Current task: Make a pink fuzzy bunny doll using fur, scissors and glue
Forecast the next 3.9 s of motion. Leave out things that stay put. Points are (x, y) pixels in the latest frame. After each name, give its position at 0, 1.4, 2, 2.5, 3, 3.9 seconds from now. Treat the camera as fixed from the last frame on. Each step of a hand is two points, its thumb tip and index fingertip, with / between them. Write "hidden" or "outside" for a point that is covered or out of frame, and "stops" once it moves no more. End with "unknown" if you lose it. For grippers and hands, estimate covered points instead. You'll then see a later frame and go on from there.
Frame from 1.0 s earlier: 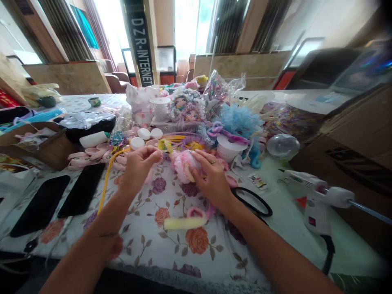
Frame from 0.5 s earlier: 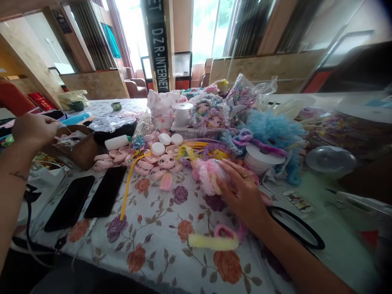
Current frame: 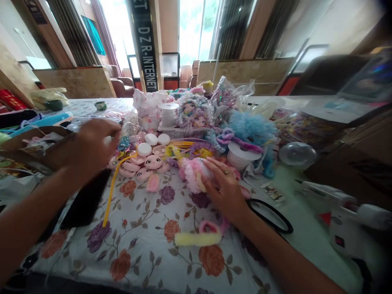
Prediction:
left hand: (140, 147)/(143, 142) (194, 181)/(196, 180) (195, 183)/(199, 178) (191, 184)/(194, 178) (190, 183)/(198, 177) (194, 179)/(193, 153)
right hand: (205, 176)/(202, 161) (204, 178)/(201, 162) (204, 177)/(201, 161) (199, 174)/(201, 160) (202, 171)/(198, 161) (210, 161)/(208, 156)

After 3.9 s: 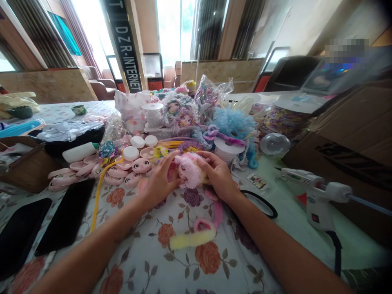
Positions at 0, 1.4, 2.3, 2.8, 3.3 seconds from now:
pink fuzzy bunny doll: (189, 170) (188, 176) (191, 178) (190, 178) (195, 176)
left hand: (184, 179)/(180, 152) (185, 192)/(191, 191) (184, 191)/(186, 187) (187, 195)/(193, 195) (187, 196)/(195, 194)
right hand: (197, 159)/(195, 154) (189, 176)/(189, 162) (191, 177)/(190, 162) (191, 176)/(192, 162) (207, 177)/(206, 162)

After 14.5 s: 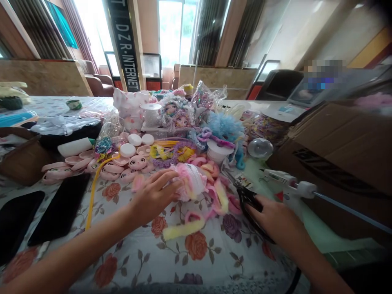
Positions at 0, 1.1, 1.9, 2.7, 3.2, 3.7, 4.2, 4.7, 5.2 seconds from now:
left hand: (176, 189)/(183, 185) (185, 189)/(190, 185) (186, 191)/(194, 188) (188, 193)/(192, 192) stops
right hand: (243, 200)/(249, 206) (194, 172)/(189, 164) (191, 170)/(187, 165) (193, 173)/(185, 166) (195, 181)/(184, 165) (191, 181)/(184, 165) (194, 181)/(184, 165) (191, 177)/(183, 165) (188, 176)/(184, 164)

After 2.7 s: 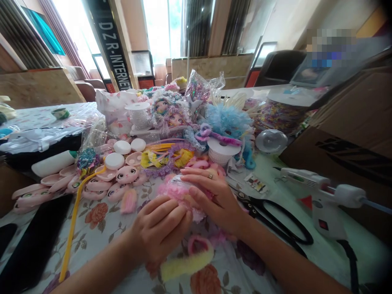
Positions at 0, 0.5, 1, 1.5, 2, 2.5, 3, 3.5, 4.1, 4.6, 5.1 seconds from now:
pink fuzzy bunny doll: (183, 195) (182, 195) (181, 194) (181, 195) (181, 195) (181, 194) (181, 200) (182, 202) (179, 203) stops
left hand: (185, 220)/(191, 217) (183, 215)/(189, 210) (184, 217)/(189, 213) (184, 218)/(189, 212) (184, 218)/(191, 211) (184, 218)/(189, 213) (183, 221)/(183, 211) (176, 226)/(185, 223) (177, 221)/(176, 212) (177, 224)/(174, 221) (177, 222)/(175, 219)
right hand: (190, 189)/(179, 180) (194, 198)/(177, 180) (189, 198)/(178, 179) (193, 198)/(177, 179) (188, 193)/(177, 178) (184, 193)/(178, 178) (185, 194)/(176, 182) (185, 194)/(174, 176) (186, 203)/(174, 179) (188, 202)/(174, 181) (185, 209)/(174, 180)

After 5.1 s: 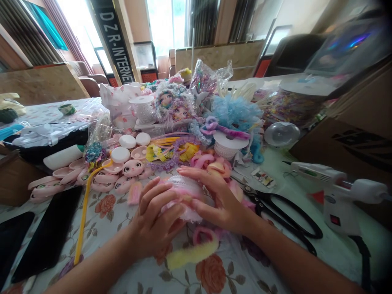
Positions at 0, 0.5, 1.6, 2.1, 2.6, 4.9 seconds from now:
black-handled scissors: (273, 207) (273, 207) (272, 207) (302, 231) (258, 252) hidden
left hand: (183, 214)/(182, 211) (179, 217)/(191, 216) (183, 213)/(189, 206) (183, 212)/(191, 208) (180, 215)/(193, 212) (182, 218)/(194, 216)
right hand: (192, 201)/(180, 173) (194, 195)/(181, 170) (273, 217)/(276, 208) (306, 233)/(308, 236) (286, 277)/(278, 287) unknown

